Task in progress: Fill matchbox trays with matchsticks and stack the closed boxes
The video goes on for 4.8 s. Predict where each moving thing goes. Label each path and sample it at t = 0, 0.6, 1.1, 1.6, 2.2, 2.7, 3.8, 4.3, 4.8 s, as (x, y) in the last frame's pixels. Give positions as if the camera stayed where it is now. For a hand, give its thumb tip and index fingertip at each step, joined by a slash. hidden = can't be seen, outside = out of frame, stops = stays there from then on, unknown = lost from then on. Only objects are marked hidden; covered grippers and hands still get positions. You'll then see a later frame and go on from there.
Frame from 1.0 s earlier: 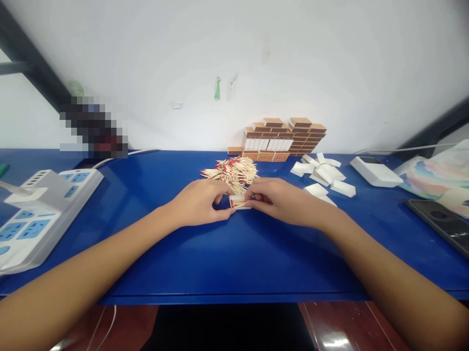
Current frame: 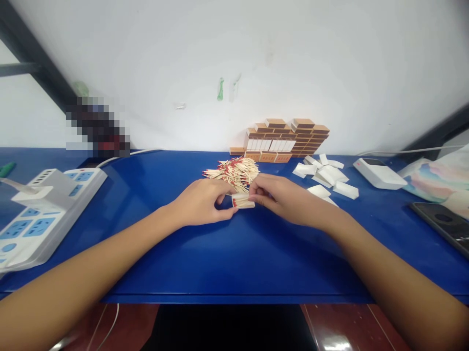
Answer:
white matchbox tray: (243, 201) (243, 204) (238, 192) (239, 199) (238, 196) (241, 197) (240, 198) (244, 195) (239, 179)
red-tipped matchstick: hidden hidden hidden (252, 188) (252, 180) (240, 196) hidden hidden hidden
left hand: (233, 209)/(233, 201) (234, 211)/(234, 203) (231, 203)/(230, 196) (229, 206)/(229, 199) (230, 204)/(228, 197) (232, 206)/(230, 199) (238, 205)/(238, 195) (238, 203)/(237, 193) (231, 186)/(229, 173)
right hand: (252, 197)/(258, 201) (253, 190)/(255, 192) (250, 193)/(255, 193) (260, 189)/(262, 193) (260, 183)/(264, 185) (252, 196)/(253, 200) (237, 192)/(245, 202) (251, 188)/(251, 192) (268, 163)/(271, 170)

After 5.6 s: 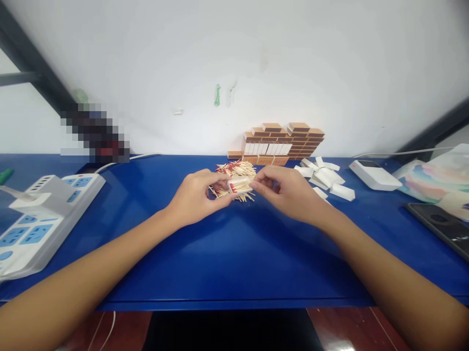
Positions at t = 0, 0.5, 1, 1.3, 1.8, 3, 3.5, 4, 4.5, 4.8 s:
white matchbox tray: (240, 185) (237, 182) (236, 179) (237, 183) (234, 181) (241, 194) (240, 198) (241, 185) (242, 186) (237, 183)
left hand: (234, 195)/(232, 181) (233, 191)/(231, 177) (230, 187)/(226, 173) (230, 190)/(228, 175) (229, 189)/(228, 178) (238, 203)/(239, 192) (240, 208)/(244, 196) (236, 196)/(235, 182) (235, 195)/(234, 181) (232, 192)/(230, 177)
right hand: (252, 183)/(258, 190) (251, 185)/(254, 189) (250, 195)/(260, 197) (251, 196)/(256, 196) (263, 189)/(265, 193) (249, 193)/(252, 197) (244, 202)/(248, 205) (259, 178)/(260, 182) (251, 188)/(263, 197) (248, 193)/(254, 194)

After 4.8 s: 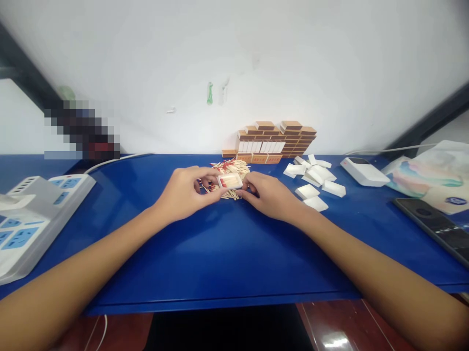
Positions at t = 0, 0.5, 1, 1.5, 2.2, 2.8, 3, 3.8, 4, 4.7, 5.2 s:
white matchbox tray: (230, 181) (233, 187) (235, 185) (224, 175) (228, 183) (229, 186) (232, 190) (228, 180) (222, 172) (226, 181) (230, 187)
left hand: (225, 190)/(224, 176) (225, 194)/(225, 180) (225, 189)/(224, 174) (219, 188)/(218, 173) (221, 192)/(220, 179) (223, 195)/(223, 182) (226, 198)/(227, 187) (223, 188)/(222, 179) (219, 183)/(218, 173) (221, 189)/(220, 178) (224, 194)/(225, 185)
right hand: (242, 191)/(248, 192) (248, 184)/(246, 184) (244, 190)/(247, 193) (249, 184)/(253, 188) (242, 191)/(253, 200) (248, 182)/(253, 186) (244, 187)/(246, 190) (248, 180)/(251, 185) (243, 191)/(249, 193) (247, 191)/(251, 195) (247, 182)/(251, 185)

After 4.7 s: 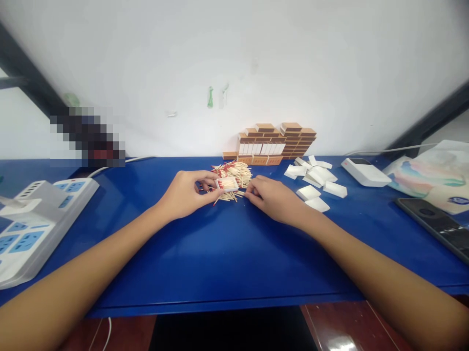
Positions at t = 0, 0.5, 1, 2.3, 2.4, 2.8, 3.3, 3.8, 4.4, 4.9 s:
white matchbox tray: (227, 184) (231, 190) (234, 194) (237, 194) (234, 190) (236, 195) (238, 199) (237, 201) (240, 200) (232, 183)
left hand: (222, 192)/(221, 181) (225, 197)/(226, 188) (228, 200)/(229, 190) (228, 201)/(229, 187) (228, 200)/(228, 185) (230, 202)/(230, 189) (233, 208)/(235, 195) (234, 208)/(235, 196) (232, 204)/(232, 190) (226, 191)/(222, 178)
right hand: (248, 194)/(252, 197) (248, 185)/(252, 188) (243, 193)/(242, 194) (247, 186)/(246, 189) (246, 188)/(245, 191) (246, 191)/(243, 191) (242, 198)/(244, 200) (242, 200)/(247, 202) (248, 186)/(248, 184) (253, 181)/(254, 183)

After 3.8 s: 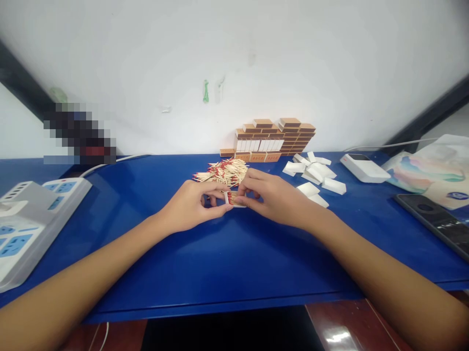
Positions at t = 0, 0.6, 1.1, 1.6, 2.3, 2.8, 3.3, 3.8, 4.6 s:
white matchbox tray: (234, 199) (237, 198) (229, 181) (222, 172) (233, 190) (230, 183) (225, 179) (236, 195) (220, 172)
left hand: (231, 207)/(232, 194) (229, 202)/(229, 188) (222, 189)/(218, 176) (218, 183)/(214, 170) (225, 197)/(225, 183) (225, 194)/(223, 181) (217, 187)/(215, 175) (230, 203)/(231, 190) (214, 178)/(210, 168)
right hand: (239, 198)/(245, 200) (246, 184)/(245, 182) (250, 178)/(251, 180) (236, 196)/(240, 196) (244, 181)/(246, 184) (245, 181)/(244, 183) (248, 193)/(251, 197) (244, 189)/(245, 192) (238, 196)/(239, 197)

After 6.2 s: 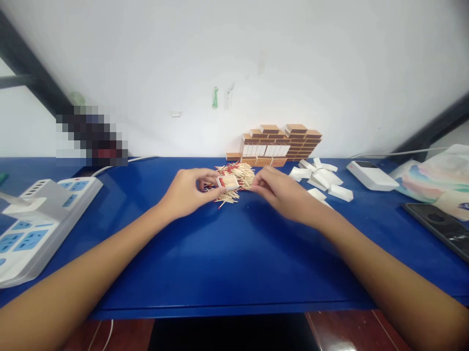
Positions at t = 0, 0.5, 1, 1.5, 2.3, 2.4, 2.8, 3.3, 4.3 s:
white matchbox tray: (228, 182) (239, 194) (224, 171) (226, 180) (221, 173) (220, 174) (221, 175) (223, 177) (239, 196)
red-tipped matchstick: hidden hidden hidden hidden (229, 218) (229, 218) (230, 207) (233, 205) (241, 193)
left hand: (225, 193)/(224, 182) (235, 204)/(236, 193) (223, 183)/(220, 174) (221, 186)/(220, 175) (215, 181)/(215, 171) (216, 181)/(215, 172) (216, 181)/(216, 173) (219, 184)/(217, 174) (232, 204)/(235, 192)
right hand: (252, 189)/(257, 192) (247, 195)/(250, 197) (251, 187)/(255, 192) (239, 197)/(241, 200) (232, 215)/(230, 210) (232, 215)/(233, 213) (235, 205)/(239, 208) (243, 200)/(245, 205) (249, 193)/(251, 196)

